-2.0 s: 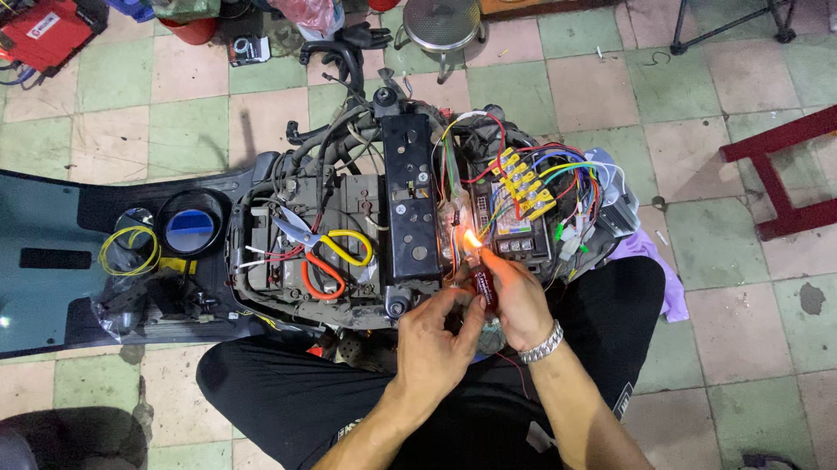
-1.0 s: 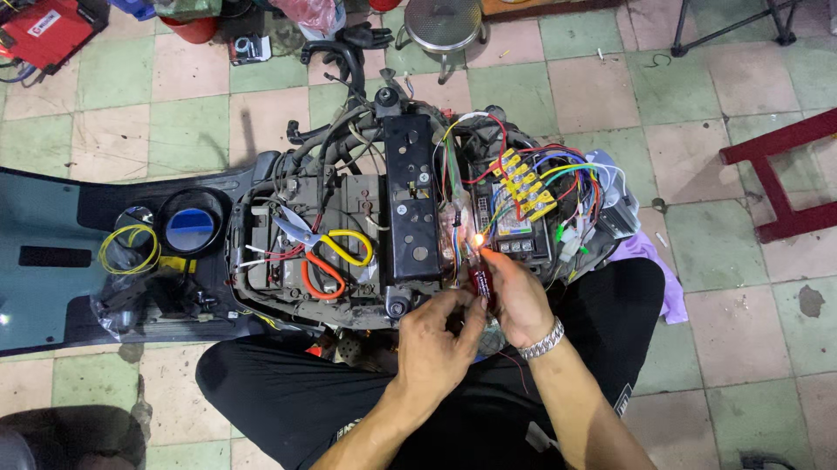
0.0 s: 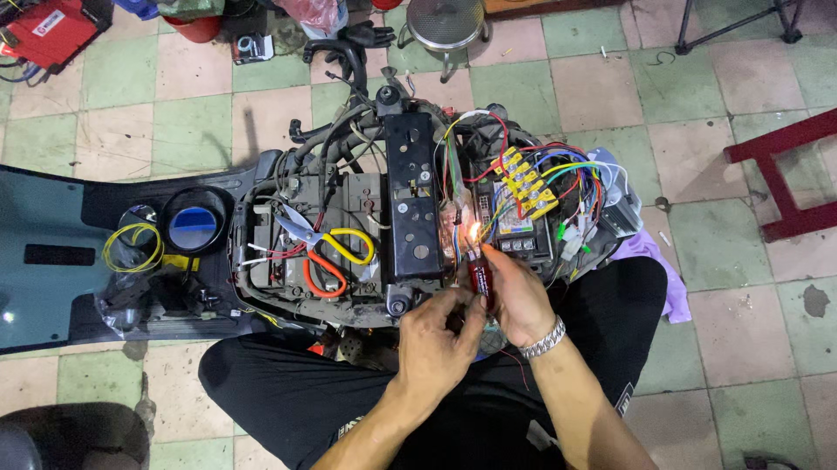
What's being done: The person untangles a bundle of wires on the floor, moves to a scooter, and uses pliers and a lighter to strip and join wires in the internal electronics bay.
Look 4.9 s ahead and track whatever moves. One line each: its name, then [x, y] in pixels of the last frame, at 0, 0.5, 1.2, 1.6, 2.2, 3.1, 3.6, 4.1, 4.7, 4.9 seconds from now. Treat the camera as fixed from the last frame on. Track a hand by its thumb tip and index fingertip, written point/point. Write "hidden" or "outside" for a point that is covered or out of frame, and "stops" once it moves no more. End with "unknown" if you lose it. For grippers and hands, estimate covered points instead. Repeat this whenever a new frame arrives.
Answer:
red lighter: [479, 277] [490, 291] [598, 404] [645, 387] [697, 368] [637, 281] [620, 284] [628, 284] [624, 283] [620, 281]
green wire connector: [586, 248] [586, 248] [586, 248] [586, 248] [586, 248] [575, 273] [566, 261] [559, 261] [555, 256] [564, 254]
thin black wire: [456, 264] [459, 265] [500, 335] [541, 347] [598, 365] [566, 320] [577, 295] [569, 279] [567, 266] [569, 266]
left hand: [481, 301]/[474, 299] [481, 299]/[475, 299] [477, 298]/[475, 305] [637, 405]/[631, 372] [589, 374]/[576, 362] [557, 328]/[554, 313] [571, 302]/[567, 287] [566, 285]/[559, 275] [570, 273]/[572, 265] [571, 275]/[569, 262]
right hand: [490, 249]/[469, 257] [499, 263]/[477, 267] [558, 409]/[552, 414] [610, 388]/[601, 375] [650, 357]/[636, 345] [597, 267]/[601, 262] [596, 264]/[590, 253] [589, 264]/[575, 258] [580, 258]/[568, 257] [603, 252]/[587, 251]

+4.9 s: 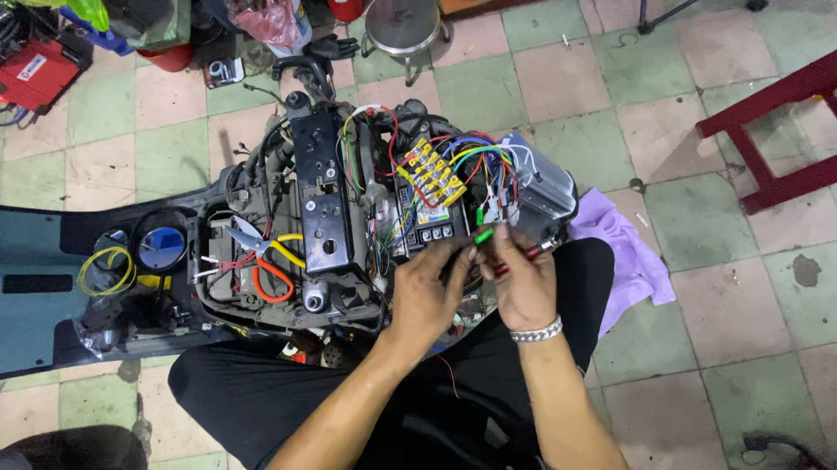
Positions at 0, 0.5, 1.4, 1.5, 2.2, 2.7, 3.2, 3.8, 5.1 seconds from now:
red lighter: [524, 256] [522, 262] [544, 270] [568, 265] [433, 317] [445, 285] [457, 277] [433, 289] [403, 284]
green wire connector: [483, 236] [471, 252] [510, 261] [537, 252] [503, 242] stops
white multi-pin connector with colored wires: [380, 283] [380, 283] [380, 283] [380, 283] [393, 282] [403, 282] [416, 274] [375, 280] [348, 295]
thin black wire: [471, 245] [459, 264] hidden hidden hidden hidden hidden hidden hidden
left hand: [468, 253]/[466, 241] [455, 271]/[453, 266] [463, 334]/[459, 312] [451, 348]/[455, 326] [387, 290]/[374, 271] [386, 289]/[385, 270] [396, 273]/[398, 269] [355, 272]/[347, 273] [350, 315]/[341, 320]
right hand: [505, 228]/[493, 229] [483, 250]/[473, 242] [512, 256]/[504, 258] [542, 246]/[534, 247] [406, 301]/[405, 289] [407, 289]/[400, 281] [420, 282]/[411, 272] [394, 294]/[386, 285] [367, 282]/[372, 296]

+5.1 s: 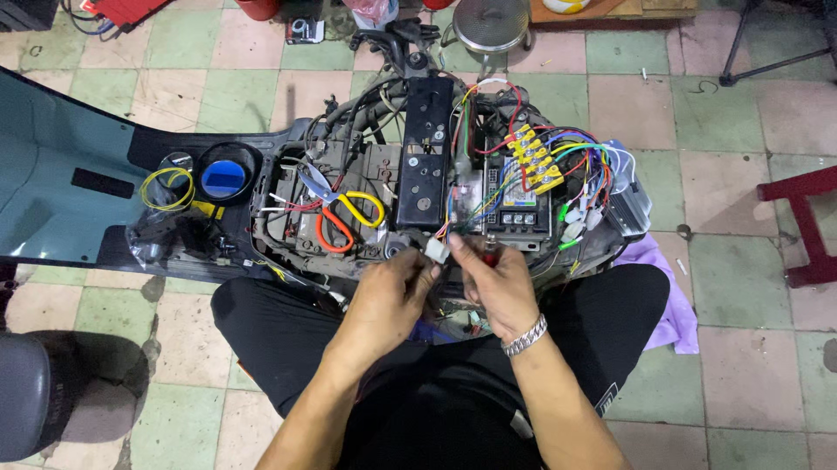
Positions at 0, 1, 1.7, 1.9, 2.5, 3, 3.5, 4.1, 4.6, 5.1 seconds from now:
red lighter: [489, 253] [577, 249] [597, 159] [608, 157] [526, 193] [491, 179] [520, 170] [518, 200] [515, 211] [520, 214]
white multi-pin connector with colored wires: [437, 251] [452, 236] hidden hidden hidden hidden hidden hidden hidden hidden
left hand: [440, 268]/[427, 271] [510, 275]/[510, 266] [473, 116]/[462, 102] [466, 124]/[462, 125] [476, 144]/[458, 138] [452, 141]/[455, 145] [472, 118]/[478, 124] [465, 141]/[466, 147] [458, 166]/[451, 159] [457, 160]/[451, 157]
right hand: [456, 243]/[453, 259] [548, 213]/[544, 210] [565, 151]/[551, 168] [574, 152]/[557, 169] [518, 189]/[512, 162] [456, 174]/[482, 154] [483, 155]/[492, 168] [504, 168]/[489, 184] stops

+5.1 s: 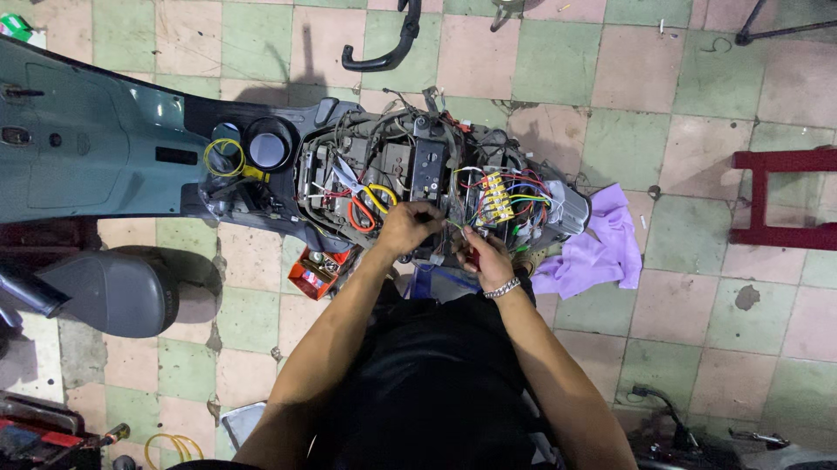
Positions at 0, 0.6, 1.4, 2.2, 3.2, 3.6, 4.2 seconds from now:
red lighter: [475, 257] [481, 255] [452, 221] [468, 206] [363, 245] [321, 272] [356, 264]
left hand: [442, 225]/[439, 218] [442, 220]/[442, 198] [422, 224]/[429, 203] [434, 191]/[441, 203] [376, 238]/[371, 229] [317, 286]/[321, 286] [323, 250]/[324, 248]
right hand: [468, 229]/[460, 237] [481, 226]/[472, 235] [437, 217]/[443, 203] [449, 208]/[456, 207] [347, 244]/[358, 240] [309, 272]/[319, 277] [349, 266]/[352, 267]

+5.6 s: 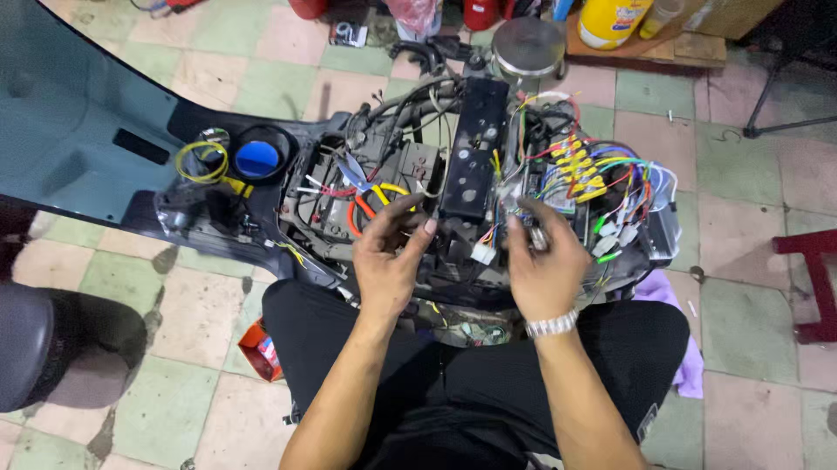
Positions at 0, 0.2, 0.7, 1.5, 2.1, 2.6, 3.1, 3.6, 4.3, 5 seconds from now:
red lighter: [536, 236] [530, 186] [565, 183] [569, 178] [586, 175] [613, 194] [564, 205] [543, 219] [539, 218] [534, 216]
thin yellow wire: [497, 167] [502, 157] [519, 153] [525, 151] [551, 158] [564, 164] [565, 172] stops
left hand: [431, 225]/[419, 198] [451, 193]/[438, 163] [506, 127]/[497, 106] [518, 140]/[512, 117] [549, 169]/[540, 137] [539, 168]/[532, 154] [551, 182]/[539, 157] [536, 184]/[533, 159] stops
right hand: [512, 220]/[525, 203] [500, 174]/[521, 163] [527, 164]/[530, 164] [531, 158]/[531, 158] [556, 156]/[553, 157] [584, 188]/[589, 172] [564, 191]/[546, 213] [564, 197]/[534, 216] [557, 194]/[530, 206] [553, 195]/[525, 202]

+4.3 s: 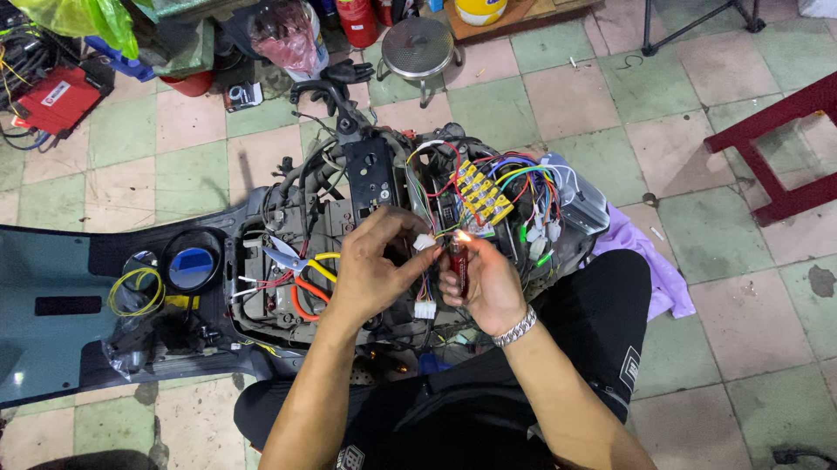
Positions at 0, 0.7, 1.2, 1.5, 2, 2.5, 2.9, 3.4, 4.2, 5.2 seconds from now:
right hand: [467, 237]/[446, 260] [463, 239]/[440, 258] [463, 240]/[445, 264] [470, 240]/[453, 268] [474, 243]/[455, 269] [469, 241]/[448, 264] [469, 237]/[451, 266] [469, 242]/[441, 260] [465, 239]/[439, 261] [454, 252]/[444, 251]

